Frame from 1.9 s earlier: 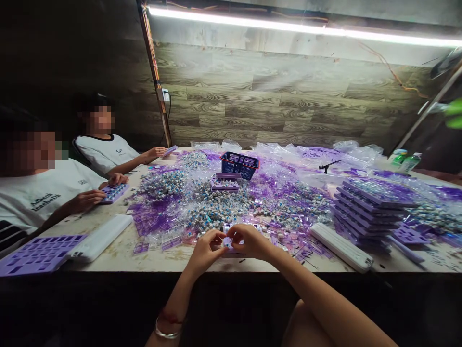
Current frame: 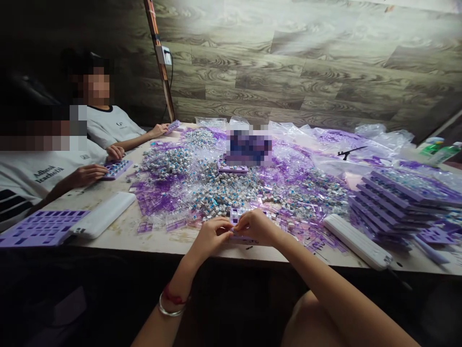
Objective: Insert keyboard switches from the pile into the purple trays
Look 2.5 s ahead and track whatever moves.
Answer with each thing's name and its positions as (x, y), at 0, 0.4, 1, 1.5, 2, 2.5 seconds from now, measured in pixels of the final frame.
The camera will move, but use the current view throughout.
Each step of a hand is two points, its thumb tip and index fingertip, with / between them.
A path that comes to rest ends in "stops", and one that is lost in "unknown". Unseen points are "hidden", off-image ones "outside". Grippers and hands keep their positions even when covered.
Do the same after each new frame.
purple switch tray: (244, 225) (242, 224) (241, 225) (243, 231) (251, 235) (254, 231)
left hand: (233, 232)/(235, 230) (233, 233)/(236, 232) (233, 232)/(236, 237) (211, 230)/(217, 226) (173, 232)/(176, 233) (198, 244)/(198, 249)
right hand: (235, 233)/(233, 236) (234, 233)/(236, 238) (238, 233)/(235, 232) (238, 229)/(234, 228) (248, 223)/(245, 222) (223, 260)/(207, 242)

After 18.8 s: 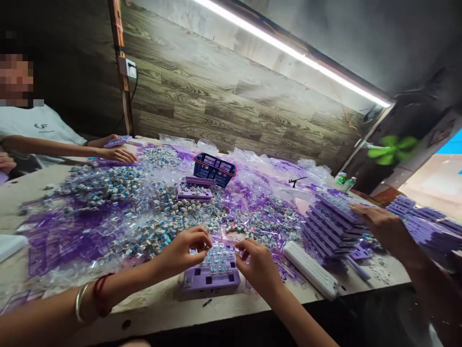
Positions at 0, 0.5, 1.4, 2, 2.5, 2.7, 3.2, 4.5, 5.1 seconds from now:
left hand: (205, 251)/(210, 251) (194, 278)/(202, 277) (191, 272)/(204, 267) (194, 273)/(201, 268) unknown
right hand: (239, 257)/(231, 251) (226, 270)/(218, 265) (225, 253)/(219, 248) (224, 257)/(218, 254) (219, 253)/(217, 245) (221, 257)/(216, 250) (221, 262)/(213, 256) stops

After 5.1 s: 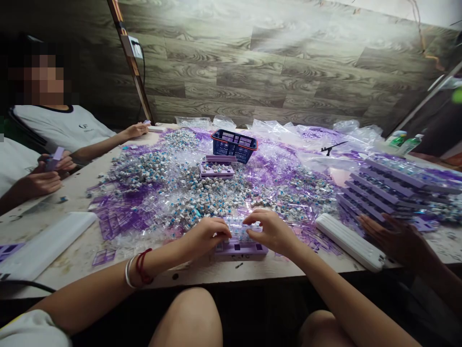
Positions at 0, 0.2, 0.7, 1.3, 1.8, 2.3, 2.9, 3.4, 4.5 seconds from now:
purple switch tray: (240, 240) (240, 240) (240, 239) (240, 240) (240, 240) (237, 241) (237, 242) (235, 241) (229, 241)
left hand: (231, 235)/(233, 242) (231, 236)/(232, 244) (230, 237)/(232, 247) (229, 236)/(230, 245) (229, 236)/(229, 243) (228, 237)/(229, 230) (221, 239)/(223, 237) (221, 237)/(221, 238) (219, 240)/(220, 243)
right hand: (250, 229)/(243, 227) (249, 229)/(243, 226) (249, 229)/(243, 227) (251, 229)/(243, 226) (250, 228)/(243, 226) (242, 233)/(234, 229) (236, 239)/(230, 235) (238, 238)/(231, 245) (235, 242)/(229, 248)

